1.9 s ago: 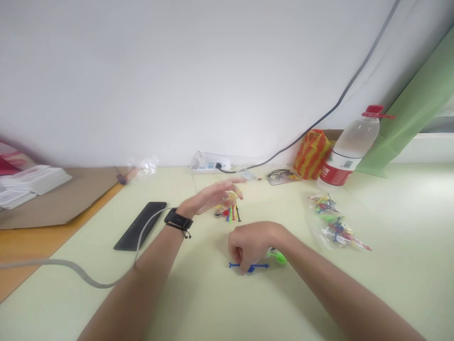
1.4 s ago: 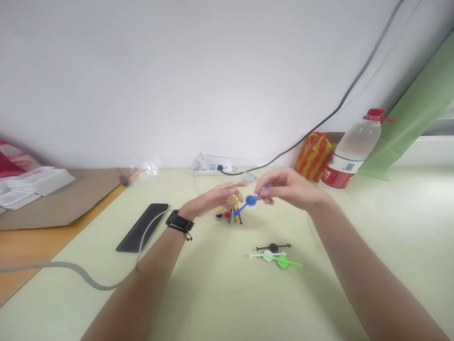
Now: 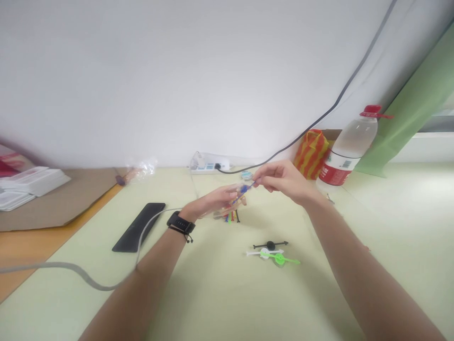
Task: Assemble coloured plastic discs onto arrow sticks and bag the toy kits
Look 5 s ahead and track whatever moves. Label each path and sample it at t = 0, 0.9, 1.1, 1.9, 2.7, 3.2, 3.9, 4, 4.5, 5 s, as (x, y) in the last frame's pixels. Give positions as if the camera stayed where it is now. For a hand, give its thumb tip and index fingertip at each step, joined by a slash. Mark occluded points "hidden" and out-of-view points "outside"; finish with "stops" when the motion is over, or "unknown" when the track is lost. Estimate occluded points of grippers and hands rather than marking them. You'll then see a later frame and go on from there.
clear zip bag of toy spinners: (230, 204) (229, 203) (222, 188) (232, 181) (243, 199) (245, 199) (249, 200) (249, 200) (250, 198) (249, 196)
blue arrow spinner with disc: (244, 189) (228, 204) (222, 189) hidden hidden hidden hidden hidden hidden hidden
black arrow spinner with disc: (270, 245) (270, 245) (270, 245) (269, 233) (269, 167) (266, 178) (261, 206) (261, 206) (260, 203) (260, 200)
white arrow spinner with disc: (265, 253) (265, 253) (265, 253) (263, 235) (270, 163) (267, 169) (259, 187) (259, 187) (263, 180) (255, 174)
left hand: (241, 195)/(254, 192) (235, 184)/(244, 193) (226, 174)/(227, 184) (246, 191)/(242, 182) (254, 215)/(251, 202) (256, 213)/(251, 199) (260, 215)/(260, 204) (260, 215)/(261, 203) (258, 211)/(259, 197) (258, 209)/(258, 197)
right hand: (258, 182)/(253, 182) (259, 178)/(259, 169) (265, 191)/(265, 186) (263, 230)/(256, 236) (280, 154)/(278, 152) (265, 167)/(261, 165) (263, 178)/(258, 177) (263, 178)/(258, 178) (272, 176)/(267, 176) (263, 173)/(263, 173)

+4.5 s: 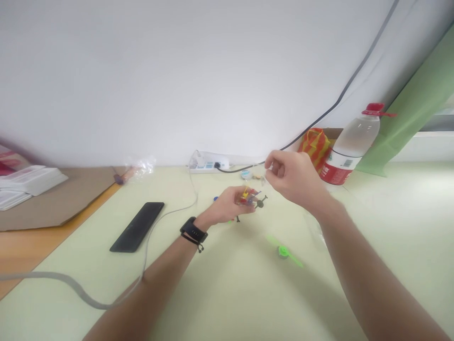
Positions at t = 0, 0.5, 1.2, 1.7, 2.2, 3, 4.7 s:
clear zip bag of toy spinners: (250, 197) (249, 195) (244, 184) (251, 204) (257, 210) (259, 214) (256, 217)
black arrow spinner with disc: (260, 203) (260, 200) (249, 185) (259, 207) (266, 214) (268, 214) hidden
white arrow spinner with disc: (264, 179) (256, 173) hidden hidden hidden hidden hidden
green arrow spinner with disc: (283, 251) (283, 251) (284, 251) (263, 201) (265, 182) (252, 211) hidden
left hand: (258, 211)/(259, 197) (259, 209)/(258, 196) (254, 198)/(250, 187) (262, 206)/(260, 201) (269, 213)/(265, 204) (244, 189)/(242, 177) unknown
right hand: (273, 175)/(268, 175) (263, 172)/(264, 172) (273, 256)/(270, 243) (266, 190)/(262, 189) (263, 174)/(266, 176) (262, 200)/(268, 205) (269, 214)/(265, 218)

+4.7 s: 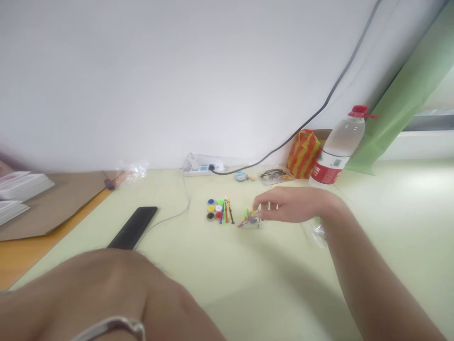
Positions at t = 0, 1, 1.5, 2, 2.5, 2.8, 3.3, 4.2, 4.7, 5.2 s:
clear zip bag of toy spinners: (250, 219) (250, 218) (250, 218) (248, 221) (245, 221) (242, 219) (242, 220) (244, 221) (244, 228) (251, 241)
green arrow spinner with disc: hidden hidden hidden hidden hidden hidden hidden hidden (247, 222) (251, 232)
right hand: (262, 215)/(258, 219) (260, 217)/(257, 217) (265, 216)/(259, 217) (263, 215)/(248, 212) (262, 230)/(238, 212) (264, 235)/(236, 208) (259, 237)/(238, 209) (255, 225)/(245, 210) (263, 219)/(255, 222) (264, 215)/(256, 222)

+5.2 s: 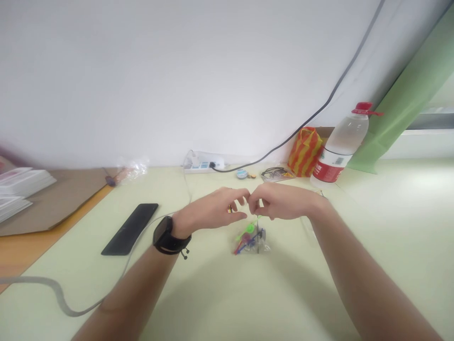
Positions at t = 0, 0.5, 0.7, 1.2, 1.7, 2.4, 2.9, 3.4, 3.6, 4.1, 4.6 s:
clear zip bag of toy spinners: (250, 238) (247, 210) (246, 210) (248, 215) (248, 218) (247, 217) (245, 205) (239, 244) (238, 250) (234, 234) (238, 246)
green arrow spinner with disc: (250, 229) (249, 211) (250, 212) (250, 215) (250, 218) (248, 217) (246, 206) (239, 243) (238, 250) (231, 234) (238, 245)
left hand: (244, 214)/(247, 211) (243, 200)/(241, 205) (245, 200)/(243, 206) (246, 199)/(245, 204) (246, 200)/(244, 206) (245, 198)/(242, 204) (247, 181)/(244, 163) (236, 209)/(230, 198) (239, 218)/(238, 215) (232, 212)/(230, 215) (240, 220)/(236, 223)
right hand: (264, 212)/(256, 219) (264, 202)/(259, 202) (260, 205)/(252, 199) (269, 205)/(267, 210) (266, 212)/(265, 216) (266, 209)/(264, 215) (268, 160)/(264, 154) (254, 220)/(250, 217) (249, 227)/(250, 232) (248, 247)/(262, 255) (254, 231)/(253, 233)

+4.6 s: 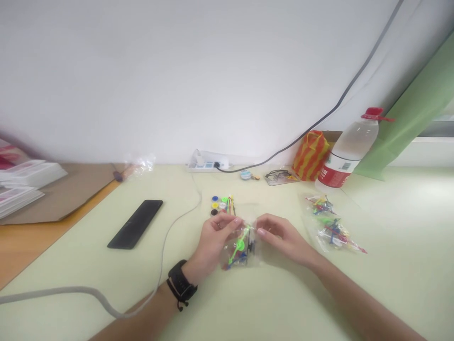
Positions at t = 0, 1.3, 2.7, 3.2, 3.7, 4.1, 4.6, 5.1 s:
clear zip bag of toy spinners: (240, 246) (248, 257) (249, 254) (248, 251) (248, 250) (248, 248) (244, 255) (242, 261)
green arrow spinner with disc: (240, 245) (248, 257) (249, 254) (248, 252) (248, 246) (249, 245) (244, 251) (241, 258)
left hand: (243, 221)/(239, 223) (235, 221)/(239, 224) (241, 227)/(238, 226) (238, 225)/(239, 223) (238, 224)/(238, 225) (239, 227)/(238, 226) (241, 226)/(241, 222) (248, 235)/(247, 240)
right hand: (257, 232)/(256, 234) (266, 223)/(261, 226) (260, 226)/(258, 225) (264, 223)/(258, 225) (261, 222)/(259, 224) (266, 223)/(261, 226) (255, 228)/(259, 240) (253, 235)/(260, 247)

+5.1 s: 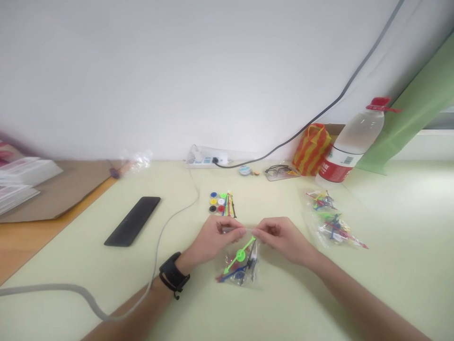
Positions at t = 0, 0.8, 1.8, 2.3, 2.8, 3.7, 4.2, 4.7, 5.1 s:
clear zip bag of toy spinners: (240, 259) (253, 253) (308, 196) (302, 195) stops
green arrow spinner with disc: (240, 255) (253, 249) hidden hidden hidden hidden hidden hidden hidden
red plastic disc: (221, 208) (221, 208) (221, 208) (230, 219) (242, 232) (244, 227) stops
white plastic disc: (221, 202) (221, 202) (221, 202) (232, 210) (243, 220) (245, 216) stops
green plastic disc: (223, 196) (223, 196) (223, 196) (225, 197) (257, 222) stops
blue arrow stick: (224, 207) (224, 207) (224, 207) (224, 207) (224, 207) (224, 207) (250, 236) (252, 230) (255, 230)
green arrow stick: (227, 206) (227, 206) (227, 206) (227, 206) (227, 206) (227, 206) (256, 238) (238, 237) (235, 239)
red arrow stick: (229, 205) (229, 205) (229, 205) (229, 205) (229, 205) (229, 205) (264, 235) (271, 216) (276, 215)
yellow arrow stick: (231, 206) (231, 206) (231, 206) (229, 208) (270, 253) stops
black arrow stick: (233, 206) (233, 206) (233, 206) (232, 208) (274, 255) (278, 260) stops
left hand: (247, 232)/(246, 237) (244, 228)/(240, 231) (218, 201)/(217, 191) (231, 222)/(233, 204) (245, 239)/(254, 226) (245, 236)/(252, 232) (245, 237)/(251, 238) (244, 237)/(252, 233) (245, 240)/(248, 244)
right hand: (253, 231)/(260, 244) (259, 224)/(263, 231) (287, 205)/(283, 209) (263, 225)/(257, 214) (261, 227)/(253, 219) (268, 227)/(268, 233) (259, 240)/(264, 244) (276, 219)/(276, 223) (270, 223)/(268, 228)

